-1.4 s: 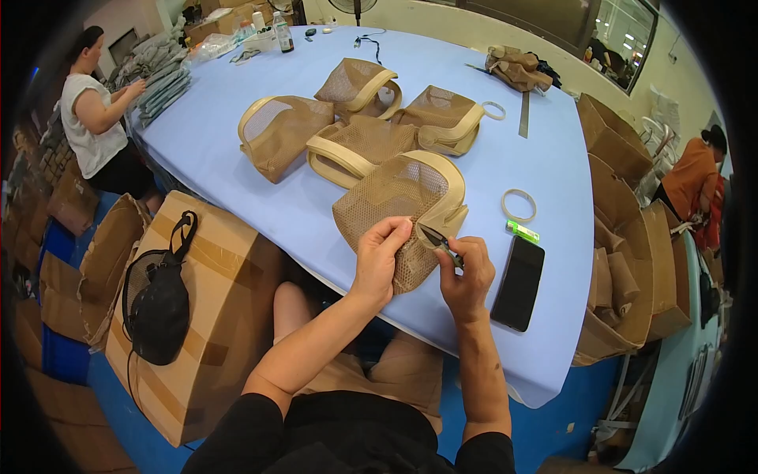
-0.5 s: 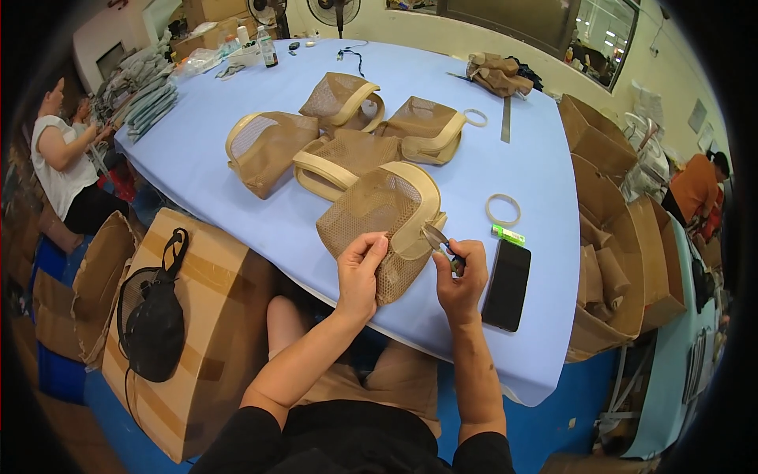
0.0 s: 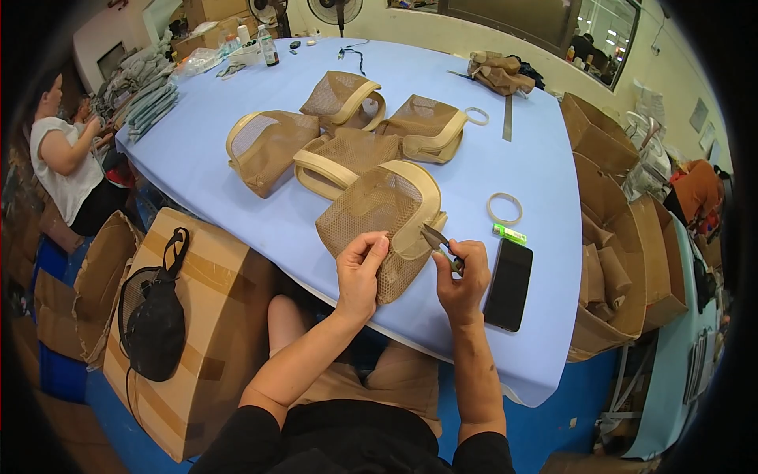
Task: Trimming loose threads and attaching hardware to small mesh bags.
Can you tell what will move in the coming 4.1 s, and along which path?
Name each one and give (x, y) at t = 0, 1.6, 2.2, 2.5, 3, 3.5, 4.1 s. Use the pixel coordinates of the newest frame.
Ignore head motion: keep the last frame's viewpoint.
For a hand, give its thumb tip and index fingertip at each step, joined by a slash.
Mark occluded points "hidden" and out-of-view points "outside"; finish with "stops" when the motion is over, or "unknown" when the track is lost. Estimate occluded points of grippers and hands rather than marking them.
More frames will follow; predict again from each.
metal thread snips: (442, 243) (440, 245) (441, 243) (440, 243) (442, 243) (463, 240) (443, 268)
right hand: (436, 254)/(453, 246) (436, 255)/(453, 247) (437, 254)/(454, 245) (436, 254)/(454, 245) (437, 254)/(453, 246) (451, 248)/(464, 244) (431, 257)/(436, 258)

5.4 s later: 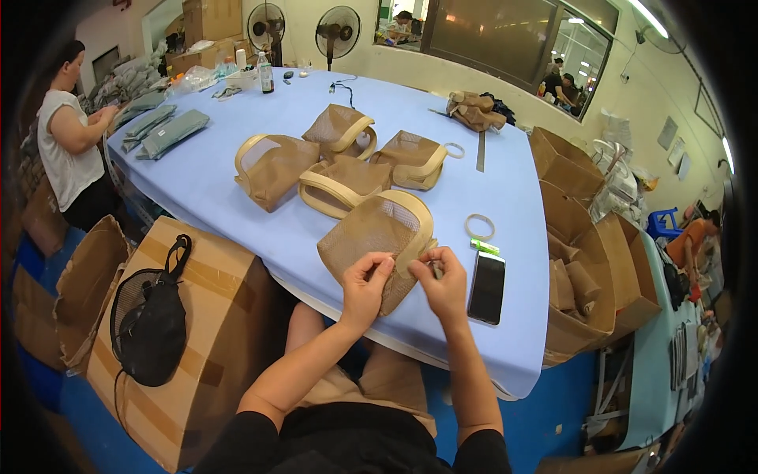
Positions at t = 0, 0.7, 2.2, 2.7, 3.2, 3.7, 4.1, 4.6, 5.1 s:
tan mesh zip bag: (377, 241) (393, 283) (365, 253) (363, 253) (364, 255) (376, 284) (388, 276) (386, 255) (396, 268)
metal thread snips: (435, 267) (468, 264) (417, 271) (411, 270) (409, 274) (453, 262) (449, 231) (414, 226) (407, 225)
left hand: (389, 260)/(394, 259) (371, 256)/(378, 259) (367, 248)/(364, 261) (362, 244)/(361, 260) (364, 247)/(363, 263) (368, 266)/(370, 268) (370, 248)/(363, 227) (376, 248)/(347, 204) (356, 268)/(368, 236)
right hand: (419, 260)/(426, 260) (453, 270)/(461, 239) (415, 282)/(433, 270) (411, 280)/(427, 270) (405, 281)/(421, 273) (429, 273)/(437, 234) (438, 234)/(448, 235) (416, 227)/(431, 225) (419, 220)/(425, 217)

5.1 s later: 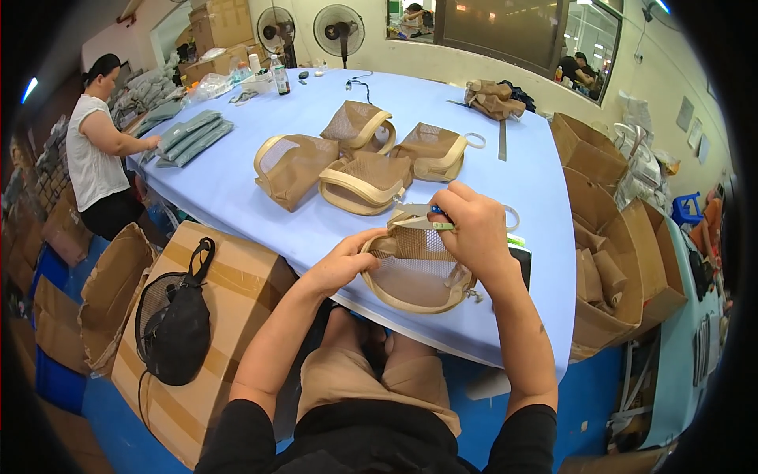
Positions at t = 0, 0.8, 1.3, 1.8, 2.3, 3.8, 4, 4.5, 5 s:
tan mesh zip bag: (417, 263) (417, 282) (422, 254) (413, 278) (412, 253) (393, 245) stops
metal thread snips: (426, 218) (442, 219) (428, 246) (434, 256) (480, 258) (431, 268) stops
left hand: (377, 263)/(389, 232) (381, 264)/(387, 264) (399, 275)/(404, 259) (378, 255)/(407, 256) (371, 251)/(412, 246) (346, 255)/(392, 240) unknown
right hand: (439, 213)/(444, 209) (427, 230)/(440, 218) (421, 259)/(430, 240) (430, 258)/(425, 241) (459, 249)/(459, 232) (429, 280)/(441, 266) stops

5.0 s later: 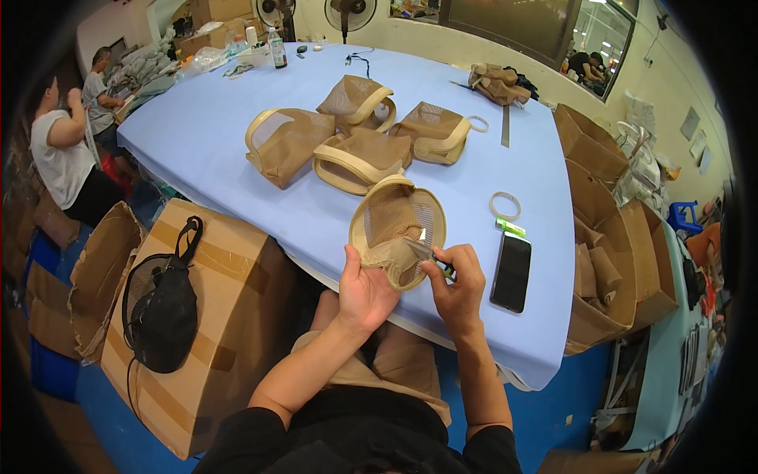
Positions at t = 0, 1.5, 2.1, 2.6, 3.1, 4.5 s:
metal thread snips: (431, 257) (434, 260) (433, 263) (437, 272) (421, 285) (430, 280)
right hand: (427, 263)/(439, 254) (429, 272)/(446, 260) (427, 271)/(440, 263) (436, 281)/(449, 271) (416, 285)/(429, 264) (431, 291)/(443, 274)

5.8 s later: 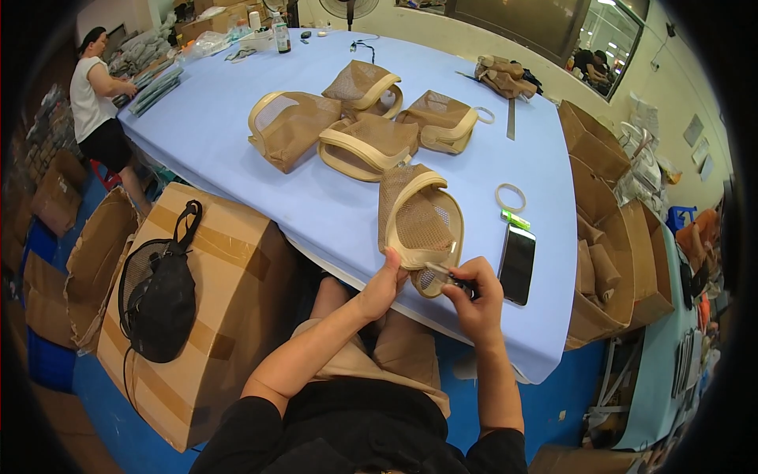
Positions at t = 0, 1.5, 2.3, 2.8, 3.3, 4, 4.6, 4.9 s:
tan mesh zip bag: hidden (393, 218) (401, 216) (412, 215) (433, 225) (442, 225) stops
metal thread snips: (449, 277) (426, 284) (434, 281) (420, 285) (474, 249) (438, 280) (439, 291) (459, 289)
right hand: (444, 288)/(456, 276) (423, 295)/(440, 280) (429, 282)/(435, 264) (434, 279)/(435, 270) (452, 255)/(455, 254) (446, 276)/(446, 265) (451, 289)/(446, 275) (454, 286)/(457, 276)

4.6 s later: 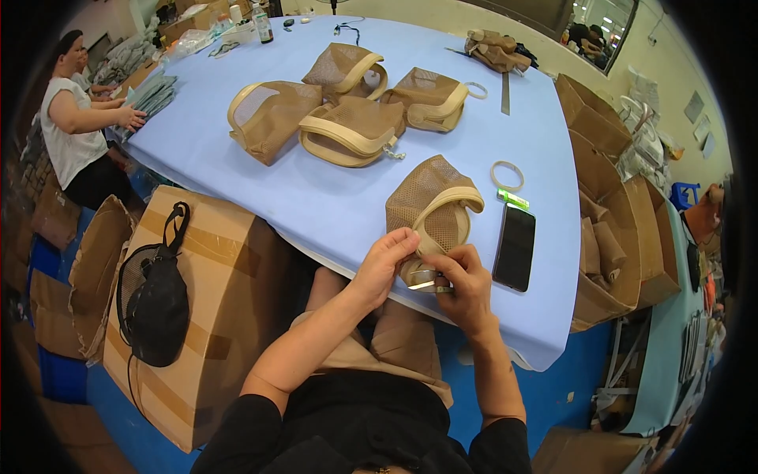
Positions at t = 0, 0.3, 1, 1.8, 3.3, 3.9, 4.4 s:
tan mesh zip bag: (431, 213) (430, 213) (428, 208) (422, 191) (454, 183) stops
metal thread snips: (431, 281) (452, 278) (441, 266) (480, 228) (458, 218) (455, 222) (455, 224)
left hand: (413, 233)/(420, 241) (421, 245)/(429, 247) (431, 251)/(439, 249) (435, 226)/(439, 217) (424, 204)/(433, 209) stops
right hand: (444, 278)/(437, 264) (447, 274)/(450, 264) (446, 264)/(453, 258) (456, 236)/(456, 235) (467, 228)/(474, 213) (461, 233)/(468, 218) (463, 236)/(472, 219)

